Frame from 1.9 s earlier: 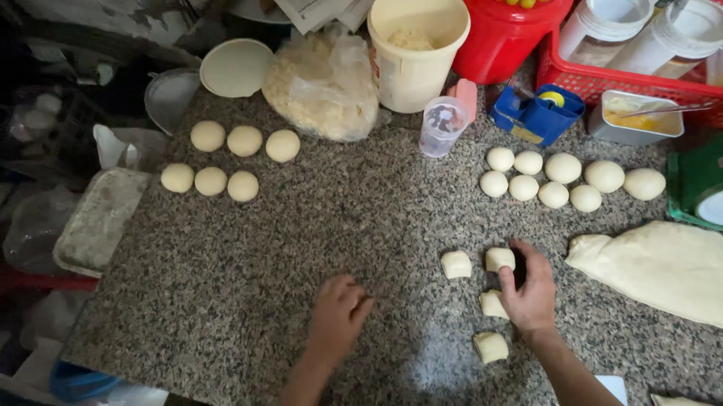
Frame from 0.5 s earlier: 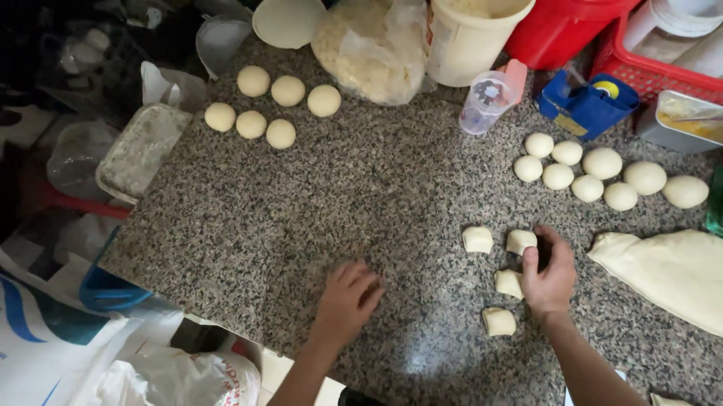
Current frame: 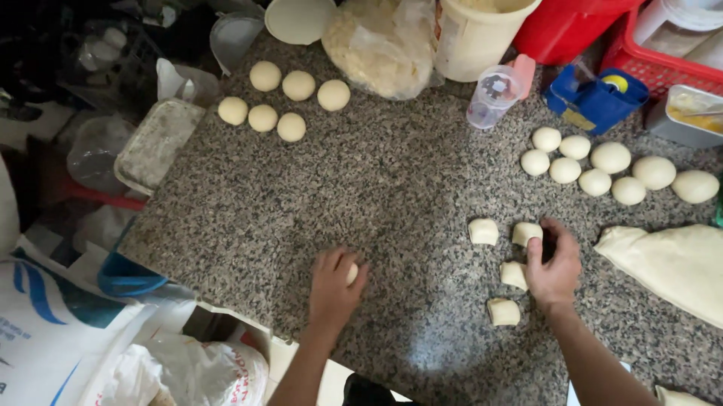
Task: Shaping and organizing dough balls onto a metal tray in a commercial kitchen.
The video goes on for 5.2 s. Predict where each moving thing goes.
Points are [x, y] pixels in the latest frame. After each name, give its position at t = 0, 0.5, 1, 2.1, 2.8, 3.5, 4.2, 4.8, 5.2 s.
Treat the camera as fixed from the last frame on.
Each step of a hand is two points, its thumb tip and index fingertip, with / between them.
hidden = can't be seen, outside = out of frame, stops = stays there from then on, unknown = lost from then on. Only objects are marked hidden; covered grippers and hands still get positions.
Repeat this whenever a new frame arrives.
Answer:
small dough ball: [350, 273] [392, 235] [426, 207] [408, 211] [395, 246] [430, 236] stops
left hand: [366, 269]/[357, 257] [399, 246]/[404, 215] [435, 186]/[433, 190] [427, 202]/[417, 206] [404, 252]/[411, 228] [389, 261]/[380, 230] outside unknown
right hand: [534, 242]/[548, 222] [532, 243]/[548, 223] [526, 241]/[548, 220] [526, 237]/[547, 218] [528, 237]/[550, 219] [532, 244]/[551, 223] [313, 292]/[308, 272] unknown

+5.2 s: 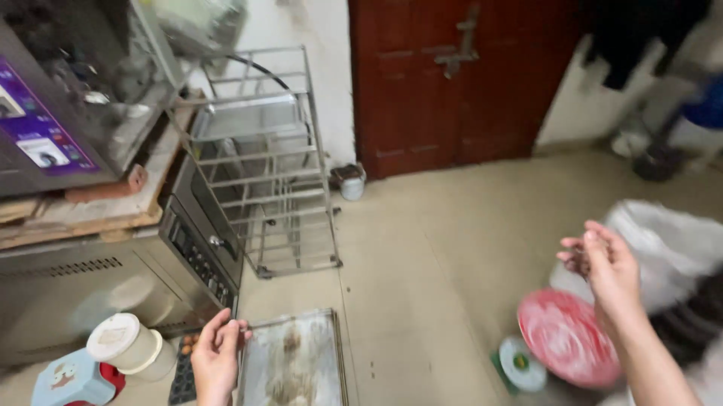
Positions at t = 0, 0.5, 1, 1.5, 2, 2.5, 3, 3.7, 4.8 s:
metal baking tray: [246, 118] [246, 118] [245, 120] [255, 167] [435, 146] [711, 376] hidden hidden hidden
left hand: [231, 328]/[228, 314] [251, 190]/[246, 187] [250, 133]/[253, 140] [256, 187]/[260, 191] [428, 184]/[433, 187] [535, 280]/[538, 266] outside unknown
right hand: [592, 237]/[589, 225] [449, 130]/[442, 130] [439, 123]/[434, 131] [418, 130]/[405, 141] [516, 190]/[504, 188] outside unknown

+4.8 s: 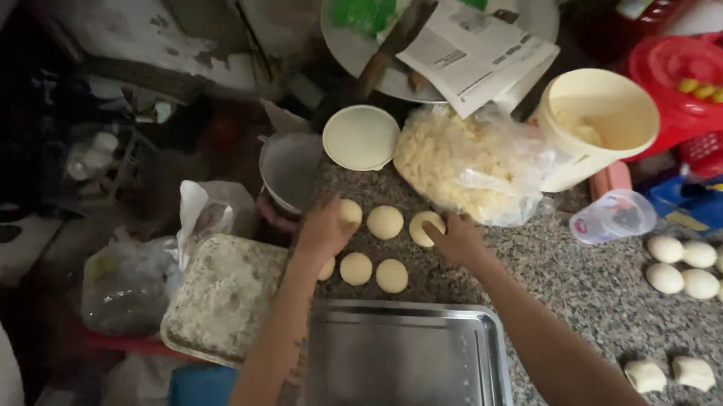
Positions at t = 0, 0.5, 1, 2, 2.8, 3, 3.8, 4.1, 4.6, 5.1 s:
large dough ball: [347, 213] [350, 222] [312, 321] stops
large dough ball: [385, 221] [385, 221] [385, 221] [385, 221] [410, 324] [411, 335] [416, 327] stops
large dough ball: [426, 228] [417, 232] [402, 300] [364, 323] stops
medium dough ball: [324, 267] [324, 267] [324, 267] [324, 267] [324, 267] [324, 267] [318, 268] [305, 340] [304, 379] [307, 374]
medium dough ball: [392, 275] [392, 275] [392, 275] [392, 275] [392, 275] [392, 275] [396, 267] [391, 318] [348, 378] [353, 375]
left hand: [356, 224]/[337, 194] [364, 240]/[352, 215] [332, 337]/[314, 291] [331, 257]/[323, 239] [321, 276]/[315, 256] [320, 281]/[314, 260] [327, 279]/[321, 254] [317, 358]/[303, 312] [304, 394]/[300, 355] [297, 359]/[287, 329]
right hand: [427, 222]/[446, 219] [405, 241]/[425, 219] [386, 304]/[409, 274] [396, 218]/[413, 204] [407, 345]/[407, 303] [399, 353]/[407, 318] [384, 276]/[401, 252] [376, 339]/[394, 302] [348, 405]/[338, 371] [344, 271]/[360, 255]

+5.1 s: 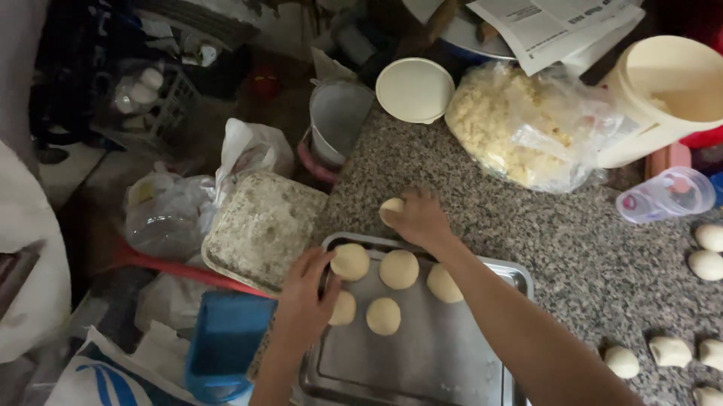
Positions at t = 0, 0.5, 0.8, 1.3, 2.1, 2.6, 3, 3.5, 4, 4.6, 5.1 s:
medium dough ball: [393, 211] [432, 276] [423, 322] [431, 322] stops
small dough ball: [621, 362] [621, 362] [621, 362] [641, 373] [572, 347] [493, 308] [501, 290] stops
small dough piece: [670, 352] [670, 352] [670, 352] [670, 352] [670, 352] [670, 352] [670, 352] [678, 349] outside hidden hidden
left hand: [338, 281]/[332, 253] [318, 300]/[309, 278] [315, 320]/[308, 293] [451, 341]/[448, 313] [593, 372]/[598, 336] [505, 326]/[507, 293] [509, 305]/[515, 275] [674, 356]/[684, 323] outside/[688, 383] [632, 402]/[613, 387] [626, 384]/[607, 386]
right hand: [384, 216]/[399, 205] [419, 294]/[433, 264] [414, 336]/[418, 311] [635, 379]/[637, 360] outside outside outside outside outside outside outside

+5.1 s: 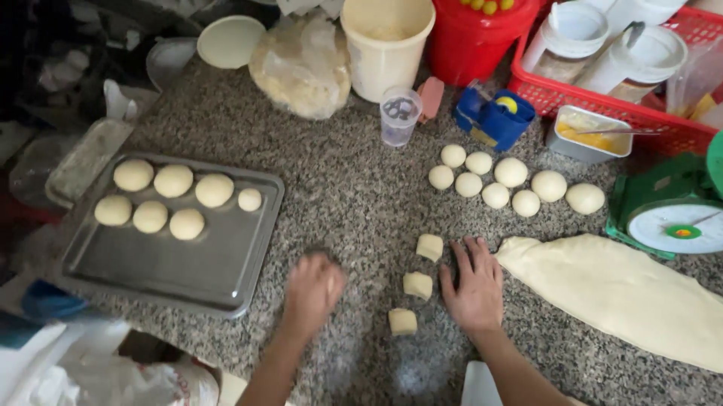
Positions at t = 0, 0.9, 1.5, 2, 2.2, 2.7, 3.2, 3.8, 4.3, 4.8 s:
left hand: [345, 273]/[335, 278] [341, 246]/[334, 260] [359, 298]/[349, 305] [349, 282]/[339, 281] [343, 259]/[347, 267] [361, 289]/[354, 294] [353, 298]/[341, 307] [338, 255]/[332, 267] [361, 280]/[346, 300] [364, 314]/[352, 317]

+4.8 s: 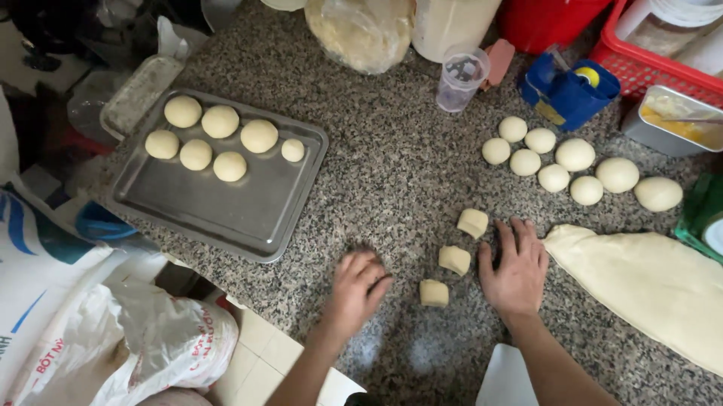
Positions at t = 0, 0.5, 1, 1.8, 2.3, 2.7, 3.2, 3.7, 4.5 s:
small dough piece: hidden [357, 269] [356, 281] [355, 299] [347, 300] [270, 184] [265, 161] stops
left hand: [394, 278]/[382, 280] [378, 261]/[366, 257] [385, 256]/[373, 253] [378, 300]/[365, 281] [354, 317]/[351, 275] [277, 196]/[257, 157] [278, 173]/[253, 132] [292, 258]/[279, 228] [400, 269]/[391, 249]
right hand: [481, 246]/[496, 223] [481, 246]/[496, 223] [482, 246]/[495, 223] [483, 244]/[496, 223] [485, 246]/[499, 227] [481, 245]/[501, 219] [479, 244]/[496, 218] [458, 226]/[465, 219] [470, 236]/[481, 209]

